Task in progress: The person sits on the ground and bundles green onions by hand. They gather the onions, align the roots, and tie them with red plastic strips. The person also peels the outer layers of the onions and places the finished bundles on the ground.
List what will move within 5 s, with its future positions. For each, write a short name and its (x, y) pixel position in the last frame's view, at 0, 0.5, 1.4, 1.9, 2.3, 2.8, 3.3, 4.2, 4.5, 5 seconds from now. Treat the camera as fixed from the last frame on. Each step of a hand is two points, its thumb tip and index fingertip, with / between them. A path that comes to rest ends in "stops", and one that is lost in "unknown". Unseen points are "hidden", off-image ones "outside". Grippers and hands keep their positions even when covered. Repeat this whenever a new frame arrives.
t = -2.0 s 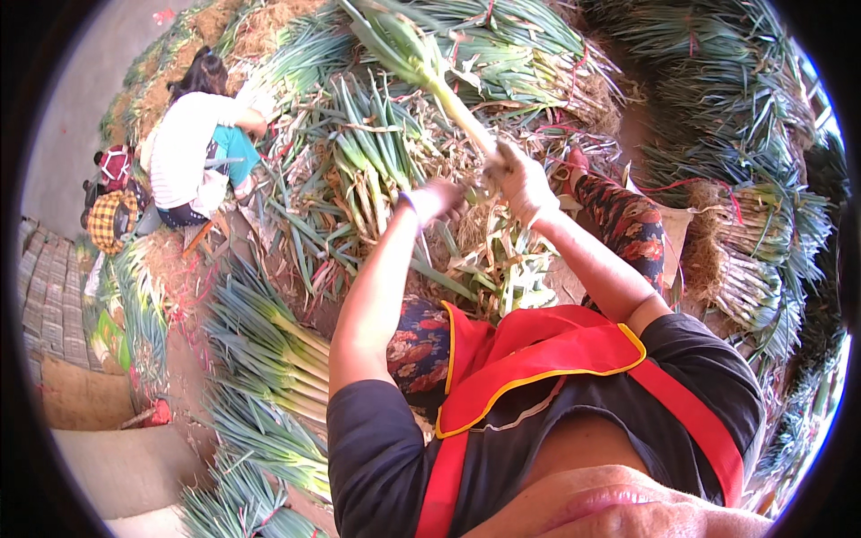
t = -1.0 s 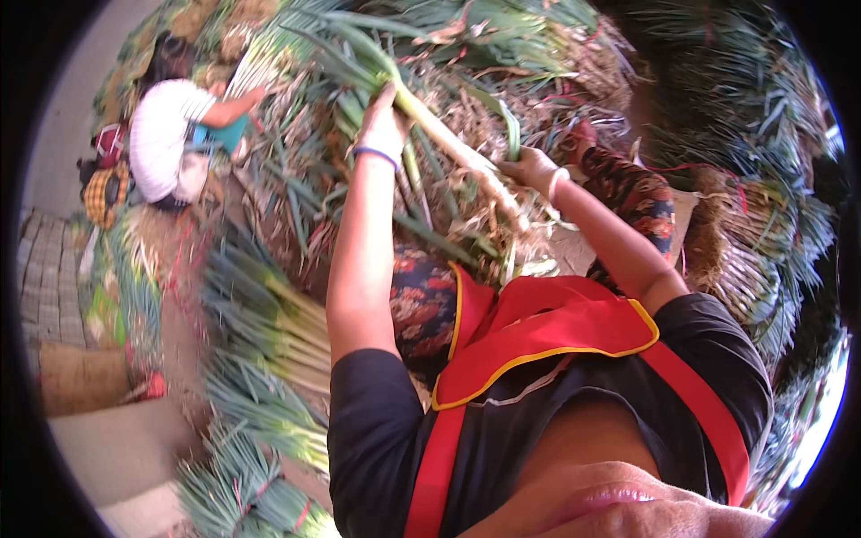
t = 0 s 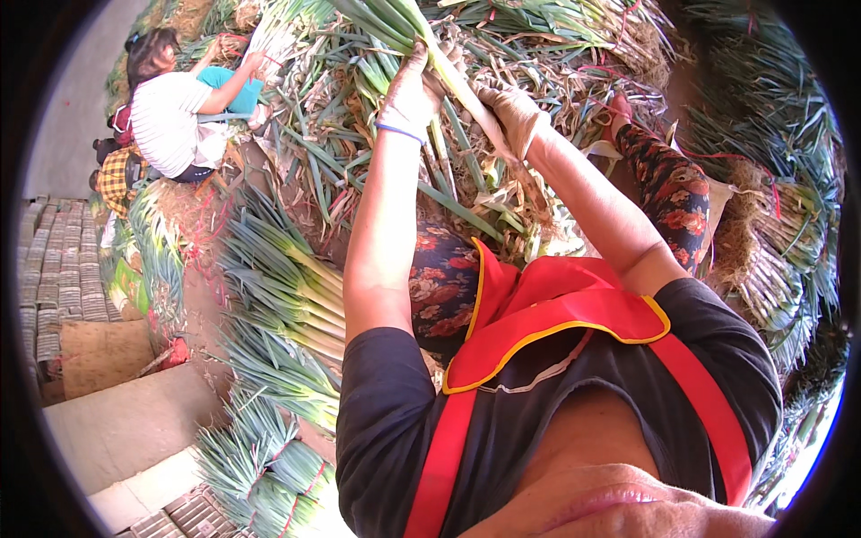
thick green onion with pale stalk: (451, 78) (450, 81) (412, 75) (416, 92) (413, 85) (430, 98) (307, 220) (308, 258) stops
green onion with dry brown skin: hidden hidden hidden hidden hidden hidden hidden (477, 109) (477, 109) (490, 73)
left hand: (416, 46)/(437, 44) (432, 58)/(435, 46) (392, 57)/(396, 54) (370, 56)/(381, 55) (382, 52)/(395, 54) (389, 54)/(392, 61) (241, 159)/(243, 157) (331, 337)/(324, 339) (292, 267)/(283, 265) (455, 67)/(461, 83)
right hand: (477, 88)/(466, 99) (477, 123)/(473, 124) (480, 82)/(476, 87) (442, 118)/(434, 119) (450, 121)/(451, 122) (490, 171)/(498, 171) (549, 194)/(551, 196) (504, 121)/(514, 110) (485, 96)/(489, 95) (529, 167)/(529, 150)

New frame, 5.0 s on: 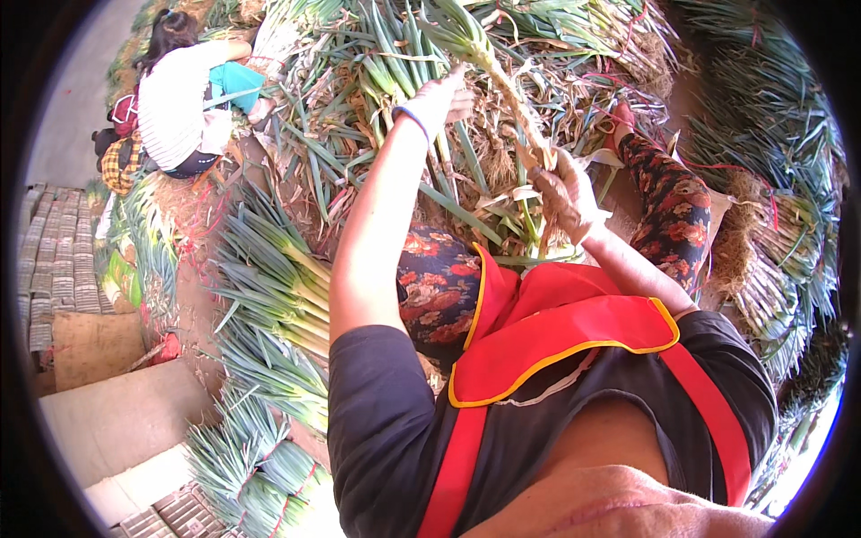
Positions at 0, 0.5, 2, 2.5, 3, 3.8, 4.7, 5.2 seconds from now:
green onion with dry brown skin: (500, 78) (443, 92) (669, 182) (672, 125) stops
long green onion with brownish sheath: hidden hidden hidden hidden hidden hidden (465, 110) (443, 73)
left hand: (465, 71)/(469, 87) (396, 67)/(416, 64) (465, 92)/(466, 90) (428, 74)/(431, 70) (423, 94)/(424, 89) (437, 92)/(436, 89) (438, 85)/(438, 81) (427, 88)/(425, 85)
right hand: (536, 175)/(536, 157) (514, 184)/(515, 156) (652, 251)/(651, 252) (620, 102)/(613, 95) (508, 131)/(510, 128) (637, 188)/(636, 189) (618, 113)/(614, 111) (483, 121)/(489, 106)

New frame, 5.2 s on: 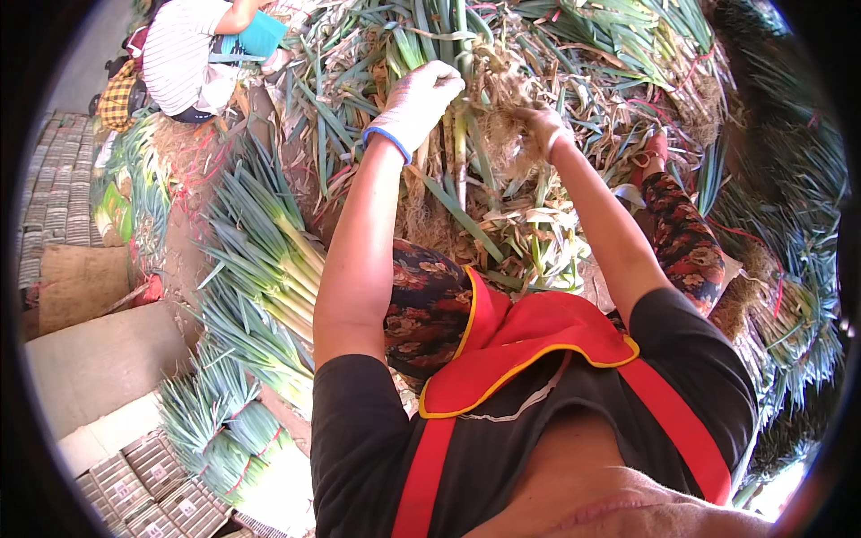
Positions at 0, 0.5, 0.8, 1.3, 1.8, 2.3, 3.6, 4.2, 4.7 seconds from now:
long green onion with brownish sheath: (482, 70) (506, 170) (538, 112) (423, 138) (431, 127) (423, 120) (413, 105) (429, 137) (434, 145)
left hand: (459, 85)/(457, 79) (492, 61)/(500, 64) (558, 136)/(566, 131) (426, 36)/(450, 36) (412, 35)/(431, 33) (367, 35)/(383, 36) (374, 32)/(395, 18) (359, 24)/(393, 23) (346, 31)/(369, 43)
right hand: (513, 125)/(523, 108) (533, 249)/(556, 223) (564, 175)/(575, 154) (518, 200)/(535, 178) (470, 108)/(480, 99) (500, 147)/(511, 118) (444, 83)/(464, 90) (465, 110)/(458, 111) (509, 174)/(513, 158)

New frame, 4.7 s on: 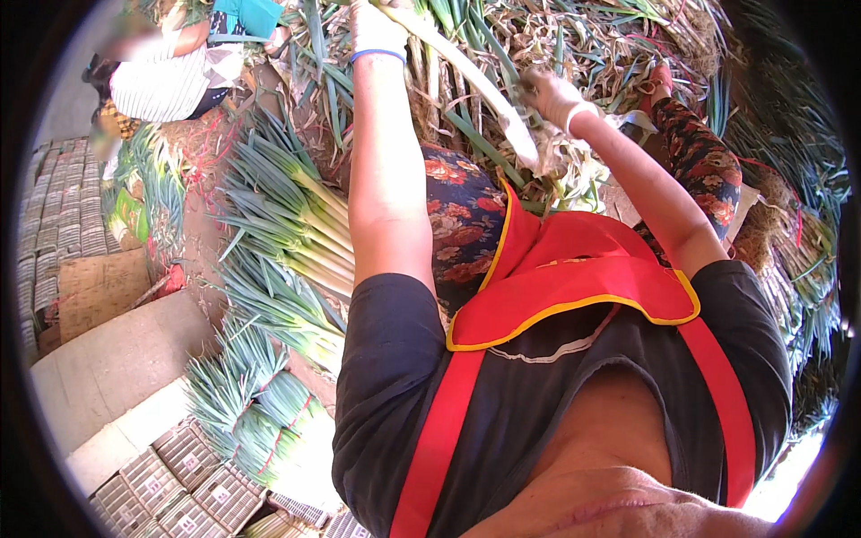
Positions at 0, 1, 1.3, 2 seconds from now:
long green onion with brownish sheath: (444, 51) (421, 53) (409, 36) (412, 25)
left hand: outside (346, 4)/(364, 5) outside outside
right hand: (518, 95)/(520, 82) (541, 157)/(537, 154) (531, 113)/(533, 85) (519, 129)/(522, 133)

